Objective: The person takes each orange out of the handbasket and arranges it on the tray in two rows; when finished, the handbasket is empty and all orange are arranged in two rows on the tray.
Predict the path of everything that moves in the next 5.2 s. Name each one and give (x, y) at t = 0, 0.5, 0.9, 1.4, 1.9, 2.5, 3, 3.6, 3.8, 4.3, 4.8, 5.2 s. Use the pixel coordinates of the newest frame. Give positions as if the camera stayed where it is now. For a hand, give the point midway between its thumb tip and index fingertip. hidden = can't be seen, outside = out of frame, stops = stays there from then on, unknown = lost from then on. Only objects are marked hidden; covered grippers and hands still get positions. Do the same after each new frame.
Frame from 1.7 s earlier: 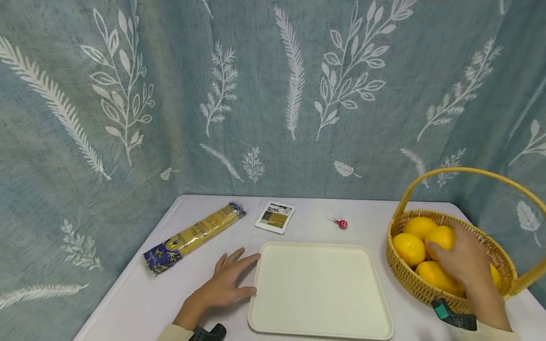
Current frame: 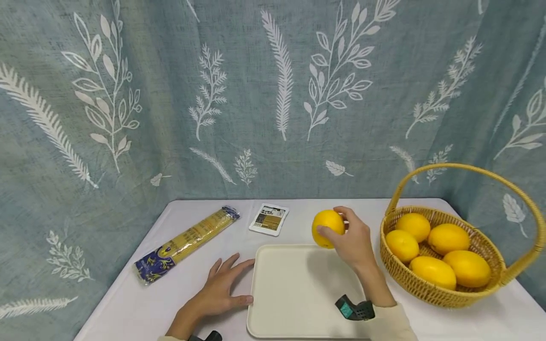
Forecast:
orange: (328, 228) (285, 246) (274, 252) (266, 251) stops
left hand: (246, 275) (245, 277) (244, 284) (244, 289) (243, 289) unknown
right hand: (314, 216) (273, 232) (265, 240) (265, 240) (267, 237) (278, 234) (314, 218) (374, 214) (383, 219) (383, 234) (383, 236) (383, 230)

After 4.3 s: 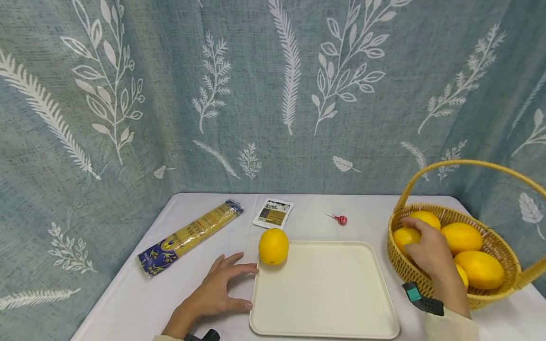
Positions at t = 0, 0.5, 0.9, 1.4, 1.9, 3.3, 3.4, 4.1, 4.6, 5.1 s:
orange: (408, 242) (407, 240) (409, 235) (412, 224) (395, 217) (322, 246) (322, 246) (320, 248) (309, 247) (309, 247)
right hand: (391, 232) (390, 234) (391, 228) (400, 214) (385, 205) (309, 230) (309, 230) (315, 226) (326, 218) (357, 205)

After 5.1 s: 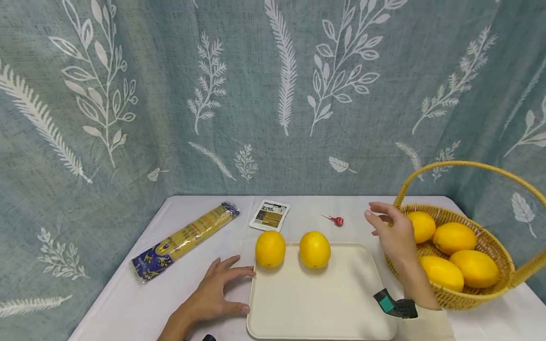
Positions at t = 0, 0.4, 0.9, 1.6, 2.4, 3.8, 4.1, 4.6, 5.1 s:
orange: (419, 227) (419, 227) (415, 228) (412, 230) (409, 223) (353, 237) (347, 245) (338, 248) (333, 248)
right hand: (354, 206) (386, 199) (395, 209) (393, 219) (390, 213) (338, 232) (333, 239) (327, 242) (321, 243)

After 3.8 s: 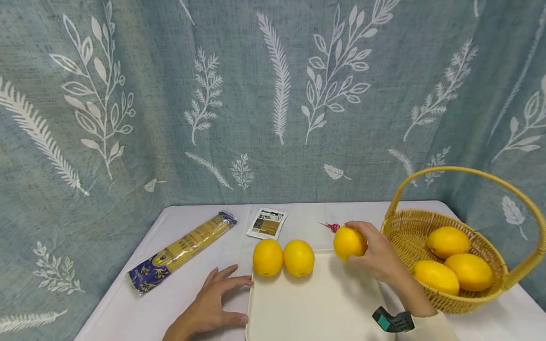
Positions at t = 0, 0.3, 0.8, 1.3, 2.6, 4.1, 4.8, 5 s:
orange: (350, 243) (344, 252) (336, 255) (331, 255) stops
orange: (449, 242) (449, 242) (449, 242) (449, 242) (449, 242) (437, 240) (421, 231) (414, 229)
right hand: (335, 239) (330, 246) (324, 249) (319, 250) (390, 212) (416, 229) (402, 221) (394, 220)

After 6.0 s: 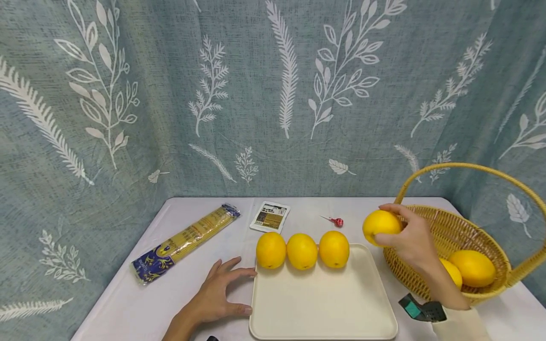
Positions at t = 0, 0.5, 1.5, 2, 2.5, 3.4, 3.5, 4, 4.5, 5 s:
orange: (382, 228) (358, 234) (302, 266) (277, 295) (264, 305) stops
right hand: (363, 220) (341, 225) (287, 261) (262, 290) (253, 298) (277, 269) (284, 263) (349, 228) (417, 222) (430, 232)

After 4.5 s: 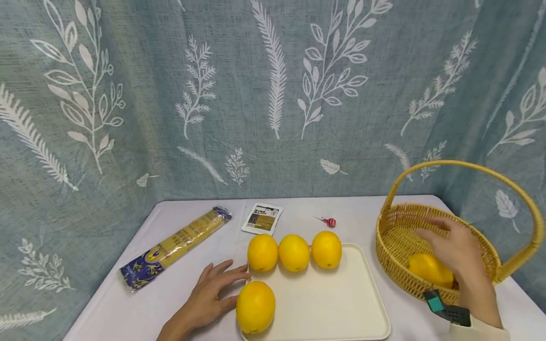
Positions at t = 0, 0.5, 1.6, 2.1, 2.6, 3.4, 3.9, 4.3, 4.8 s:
orange: hidden hidden (448, 243) (445, 223) (416, 216) (384, 223) (361, 233) (337, 244) (314, 270)
right hand: (408, 220) (421, 230) (428, 227) (425, 217) (404, 204) (376, 208) (351, 216) (326, 228) (300, 252)

